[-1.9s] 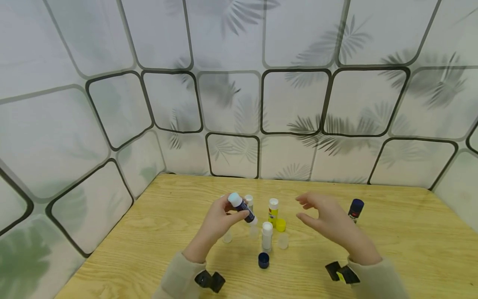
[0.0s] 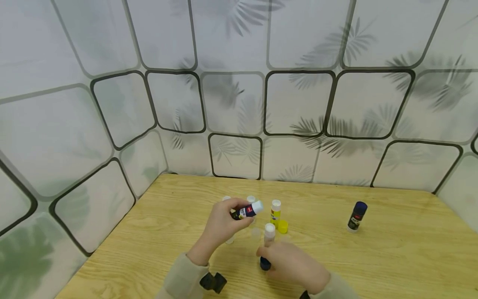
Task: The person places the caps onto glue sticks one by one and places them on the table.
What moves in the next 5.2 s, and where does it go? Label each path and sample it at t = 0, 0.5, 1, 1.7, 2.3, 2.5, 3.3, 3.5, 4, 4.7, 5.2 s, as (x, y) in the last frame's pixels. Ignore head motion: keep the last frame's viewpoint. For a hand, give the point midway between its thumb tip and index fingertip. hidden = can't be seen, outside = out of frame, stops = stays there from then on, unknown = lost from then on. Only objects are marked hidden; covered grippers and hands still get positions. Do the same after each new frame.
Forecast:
dark blue glue stick: (246, 211) (248, 213) (250, 214) (251, 216) (256, 219) (257, 221) (263, 225) stops
dark blue cap: (265, 263) (268, 270) (270, 271) (275, 257) (292, 236) (296, 231) (286, 227) (286, 227) (288, 225) (283, 222) (282, 223)
left hand: (253, 213) (254, 214) (255, 215) (257, 217) (260, 220) (262, 222) (270, 226) stops
right hand: (262, 268) (265, 274) (268, 275) (272, 259) (287, 238) (290, 233) (282, 230) (282, 229) (284, 228) (286, 225) (285, 224)

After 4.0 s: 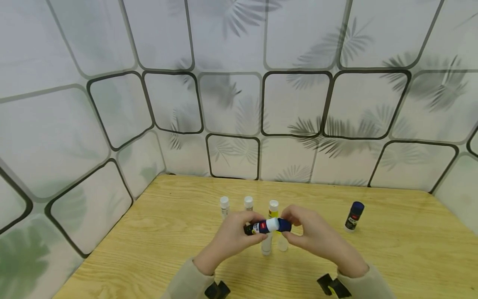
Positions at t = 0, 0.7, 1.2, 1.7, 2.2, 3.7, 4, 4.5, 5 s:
dark blue glue stick: (261, 227) (260, 227) (259, 227) (260, 227) (261, 227) (266, 235) (270, 234) (279, 226) (293, 213)
dark blue cap: (285, 225) (280, 223) (278, 223) (277, 225) (278, 224) (280, 226) (283, 223) (288, 213) (301, 198)
left hand: (267, 229) (266, 229) (266, 228) (267, 229) (268, 229) (275, 234) (275, 233) (285, 227) (298, 215)
right hand: (281, 228) (282, 225) (282, 224) (280, 225) (280, 224) (277, 224) (281, 220) (290, 210) (301, 196)

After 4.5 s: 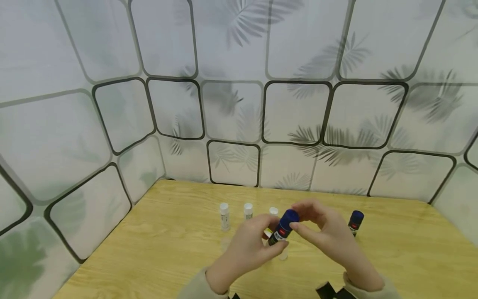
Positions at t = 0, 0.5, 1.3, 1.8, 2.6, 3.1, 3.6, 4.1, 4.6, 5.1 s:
dark blue glue stick: (280, 233) (293, 219) (315, 214) (325, 215) (328, 223) stops
dark blue cap: (289, 219) (302, 203) (323, 201) (331, 203) (332, 211) stops
left hand: (285, 233) (298, 221) (283, 226) (280, 227) (282, 230) stops
right hand: (291, 216) (302, 202) (319, 199) (327, 201) (328, 208) (327, 211) stops

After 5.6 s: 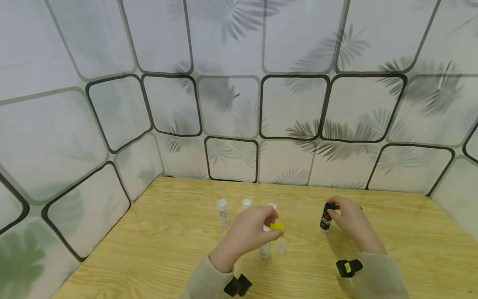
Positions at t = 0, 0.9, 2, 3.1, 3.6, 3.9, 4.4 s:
left hand: (281, 227) (280, 226) (278, 225) (276, 219) (272, 215) (273, 222) (272, 233)
right hand: (326, 208) (326, 207) (325, 202) (306, 201) stops

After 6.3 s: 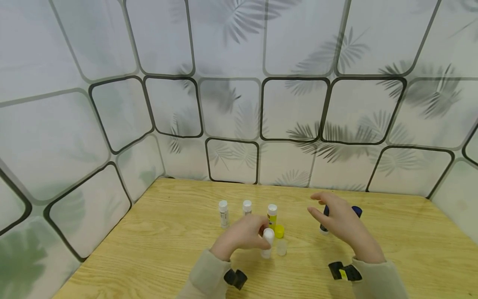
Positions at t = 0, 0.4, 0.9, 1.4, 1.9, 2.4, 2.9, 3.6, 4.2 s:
white glue stick: (267, 243) (269, 228) (268, 218) (267, 212) stops
left hand: (268, 239) (268, 230) (269, 221) (268, 214) (268, 210) stops
right hand: (307, 202) (307, 202) (307, 203) (306, 203) (305, 204) (304, 205) (300, 207) (289, 216) (279, 230)

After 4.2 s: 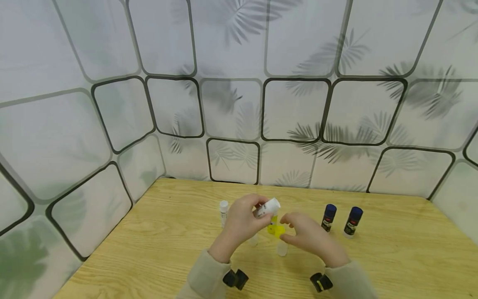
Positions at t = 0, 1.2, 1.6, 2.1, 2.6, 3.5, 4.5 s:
white glue stick: (267, 208) (269, 210) (269, 210) (270, 211) (271, 211) (272, 213) (273, 216)
clear plastic cap: (282, 249) (282, 249) (282, 249) (282, 249) (283, 239) (287, 220) (293, 213)
left hand: (269, 209) (271, 211) (272, 211) (273, 211) (273, 212) (275, 215) (277, 217)
right hand: (280, 230) (278, 248) (279, 250) (281, 251) (279, 240) (279, 218) (288, 212)

